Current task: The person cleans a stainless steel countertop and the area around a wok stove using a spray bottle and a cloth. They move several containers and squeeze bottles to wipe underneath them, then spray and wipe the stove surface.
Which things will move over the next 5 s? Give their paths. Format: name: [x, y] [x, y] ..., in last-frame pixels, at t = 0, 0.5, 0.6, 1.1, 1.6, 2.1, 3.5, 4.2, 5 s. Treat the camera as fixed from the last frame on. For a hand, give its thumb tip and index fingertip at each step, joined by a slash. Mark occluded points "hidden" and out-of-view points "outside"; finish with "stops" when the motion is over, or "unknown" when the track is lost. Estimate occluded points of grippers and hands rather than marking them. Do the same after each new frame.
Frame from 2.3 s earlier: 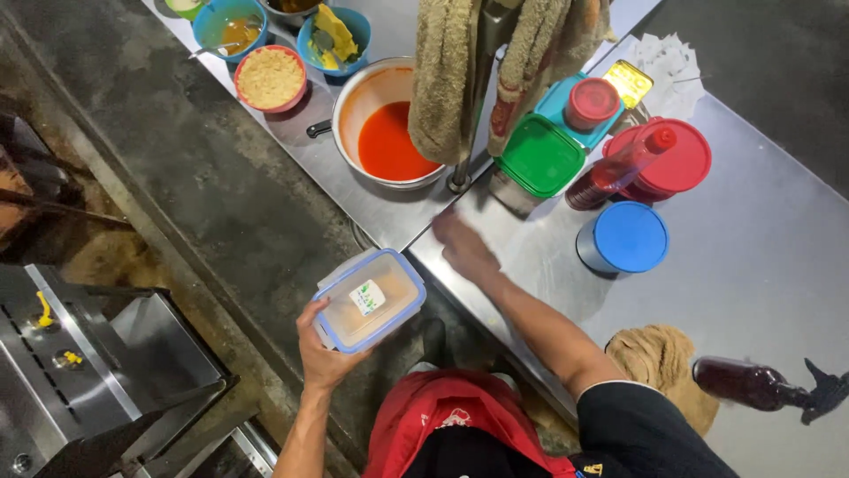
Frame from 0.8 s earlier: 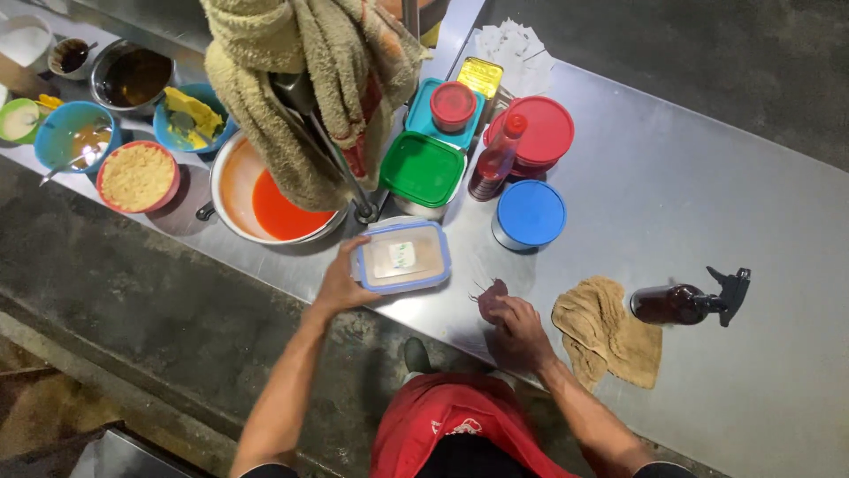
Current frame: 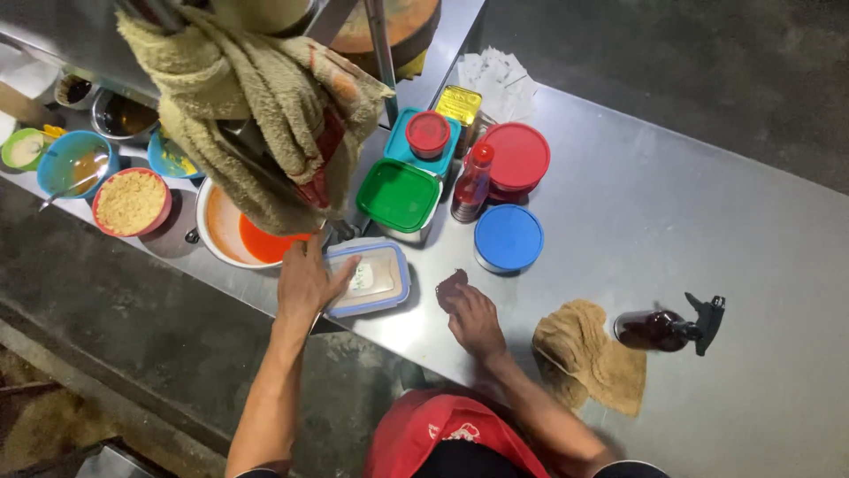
square container with green lid: [399, 198] [399, 198] [399, 198] [422, 206] [467, 275] [461, 343] [454, 344] [434, 358] [452, 262]
small maroon cloth: [452, 288] [452, 287] [452, 287] [466, 292] [508, 304] [427, 232] [401, 208] [423, 232] [500, 404]
left hand: [360, 261]/[321, 237] [399, 231]/[369, 195] [415, 222]/[380, 170] [451, 242]/[423, 176] [482, 324]/[477, 242] [477, 389]/[481, 310] [469, 378]/[423, 341] [456, 393]/[403, 355] [482, 289]/[422, 267]
right hand: [451, 313]/[449, 300] [453, 314]/[449, 300] [452, 314]/[448, 299] [467, 317]/[461, 302] [504, 333]/[506, 309] [431, 252]/[426, 233] [408, 224]/[399, 211] [433, 249]/[424, 241] [512, 408]/[525, 413]

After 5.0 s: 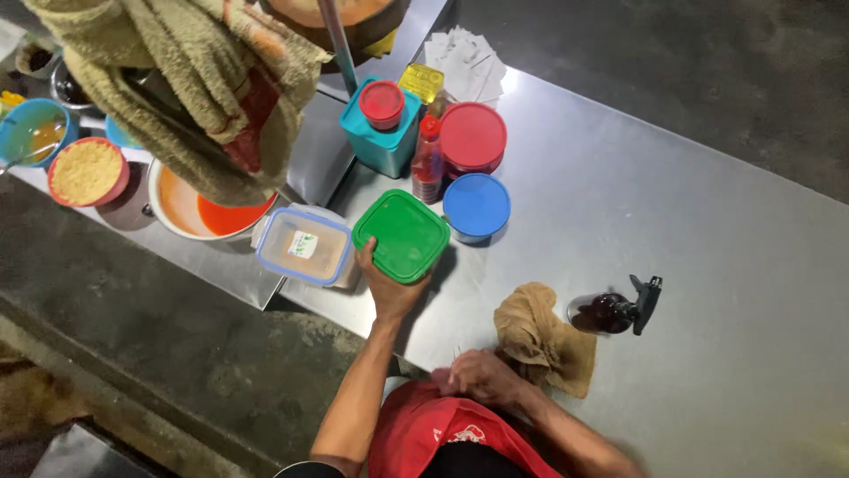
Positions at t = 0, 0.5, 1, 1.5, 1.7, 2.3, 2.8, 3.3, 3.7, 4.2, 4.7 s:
square container with green lid: [401, 236] [388, 205] stops
small maroon cloth: [446, 380] [502, 401] [657, 200] [531, 176] [534, 129] [576, 120] [537, 220] [725, 272] [618, 312] [577, 402] [488, 286]
dark spray bottle with black trigger: [612, 312] [612, 312] [612, 312] [612, 312] [612, 312] [607, 316] [508, 346] [433, 374] [461, 384] [530, 364] [422, 447]
tan towel: [544, 339] [544, 339] [544, 339] [544, 339] [544, 339] [544, 339] [544, 339] [544, 339] [544, 339] [584, 336] [572, 328]
left hand: [433, 266]/[371, 240] [423, 225]/[363, 219] [439, 302]/[390, 280] [651, 353]/[610, 267] [669, 338]/[634, 258] [641, 305]/[641, 280] [542, 337]/[539, 325] [442, 361]/[438, 347] [510, 360]/[504, 334] [556, 335]/[565, 315] [418, 449]/[418, 418]
right hand: [457, 384]/[470, 389] [565, 426]/[547, 415] [658, 230]/[663, 215] [542, 196]/[524, 190] [544, 149]/[530, 146] [568, 141]/[568, 129] [556, 254]/[541, 233] [699, 285]/[720, 272] [605, 345]/[612, 323] [557, 432]/[561, 407] [478, 304]/[479, 289]

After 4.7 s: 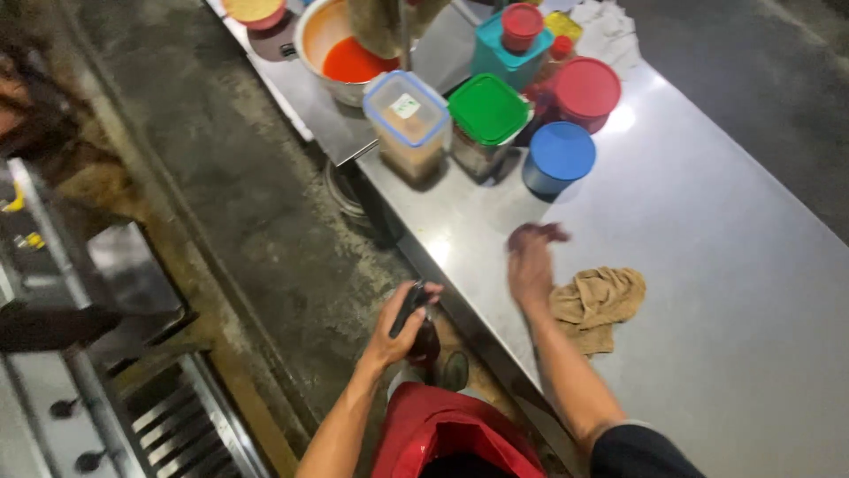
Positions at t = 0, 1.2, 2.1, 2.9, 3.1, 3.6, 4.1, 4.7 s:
small maroon cloth: [533, 238] [400, 212] [7, 290] outside outside outside outside outside
dark spray bottle with black trigger: [418, 328] [215, 389] [109, 437] outside outside outside outside outside
left hand: [422, 310]/[432, 288] [187, 373]/[179, 355] [45, 438]/[15, 445] outside outside outside outside outside
right hand: [516, 251]/[524, 235] [384, 251]/[377, 236] outside outside outside outside outside outside

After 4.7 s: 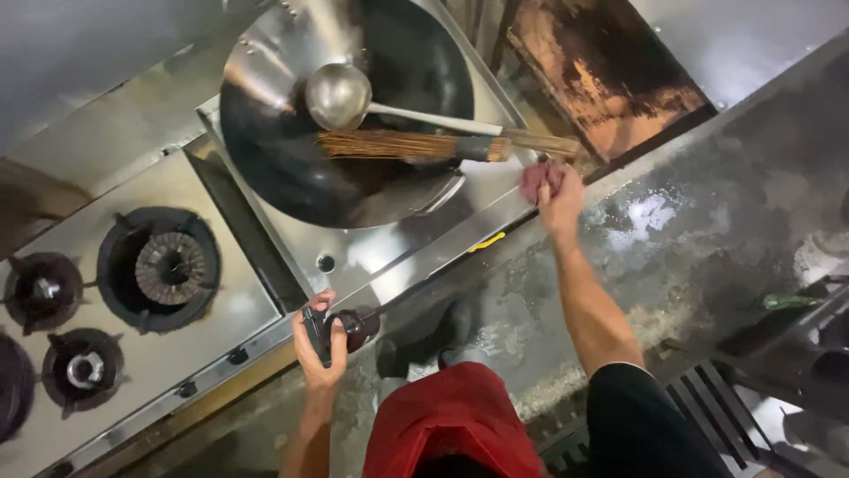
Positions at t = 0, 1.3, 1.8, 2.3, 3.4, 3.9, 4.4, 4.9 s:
small maroon cloth: [540, 181] [449, 270] [494, 136] [478, 112] [452, 46] [404, 18] [379, 34] [457, 97]
dark spray bottle with black trigger: [341, 331] [316, 333] [360, 300] [380, 293] [416, 276] [417, 273] stops
left hand: [339, 316]/[327, 306] [318, 320]/[306, 309] [358, 295]/[341, 276] [376, 288]/[361, 274] [404, 284]/[388, 272] unknown
right hand: [542, 181]/[559, 167] [458, 250]/[467, 246] [476, 161]/[484, 127] [478, 140]/[464, 110] [451, 81]/[447, 57] [397, 22]/[401, 3] [395, 59]/[373, 44] [456, 89]/[442, 82]

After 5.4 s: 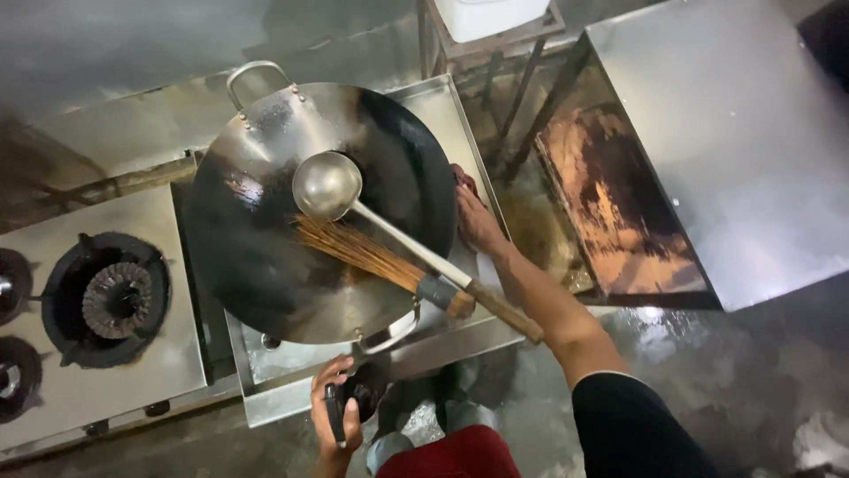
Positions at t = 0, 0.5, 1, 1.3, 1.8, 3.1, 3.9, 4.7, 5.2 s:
small maroon cloth: [463, 183] [465, 254] [381, 342] [369, 345] [313, 335] [618, 261] [597, 247] [616, 229] [607, 227]
dark spray bottle with black trigger: [354, 397] [300, 434] [229, 474] outside outside [342, 448] [333, 439] [306, 462] [308, 454]
left hand: [355, 399]/[345, 381] [299, 428]/[301, 407] [228, 465]/[233, 441] [225, 476]/[231, 450] outside/[220, 453] [328, 433]/[332, 411] [324, 430]/[326, 406] [291, 456]/[294, 433] [292, 449]/[294, 427]
right hand: [455, 212]/[448, 192] [455, 289]/[456, 285] [374, 355]/[371, 332] [324, 354]/[337, 326] [283, 361]/[289, 328] [629, 258]/[645, 240] [605, 241]/[605, 234] [629, 204]/[624, 209] [615, 209]/[606, 224]

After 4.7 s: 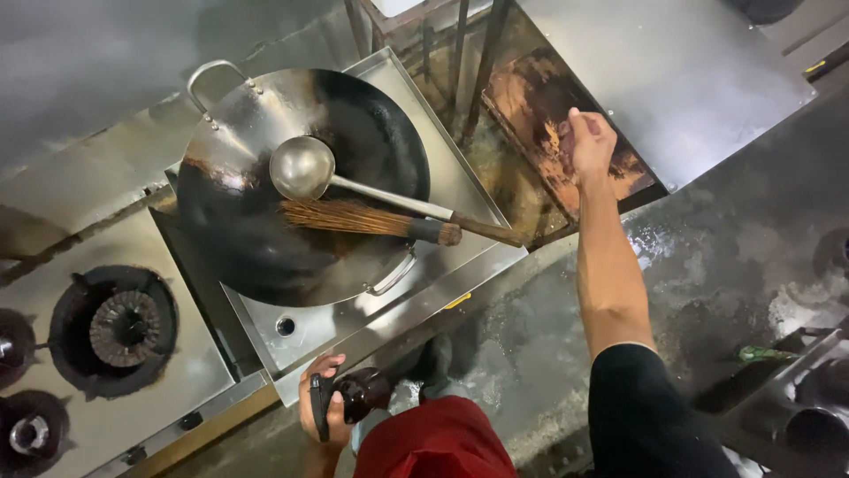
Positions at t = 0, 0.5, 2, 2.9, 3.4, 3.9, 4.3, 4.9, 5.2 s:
small maroon cloth: [570, 141] [563, 145] [272, 274] [251, 208] [222, 164] [221, 226] [218, 241] [273, 295] [282, 320]
dark spray bottle with black trigger: [353, 396] [352, 390] [166, 423] [125, 384] [129, 396] [136, 358] [127, 363] [132, 371] [141, 377]
left hand: [338, 393]/[335, 375] [338, 388]/[333, 371] [159, 417]/[171, 390] [122, 387]/[116, 366] [127, 395]/[125, 374] [124, 350]/[128, 333] [112, 357]/[117, 342] [111, 361]/[119, 345] [120, 365]/[127, 348]
right hand: [576, 115]/[573, 121] [566, 126]/[562, 144] [279, 293]/[280, 273] [247, 224]/[252, 216] [205, 171]/[208, 159] [231, 246]/[222, 235] [224, 238]/[214, 224] [286, 302]/[272, 296] [296, 315]/[289, 319]

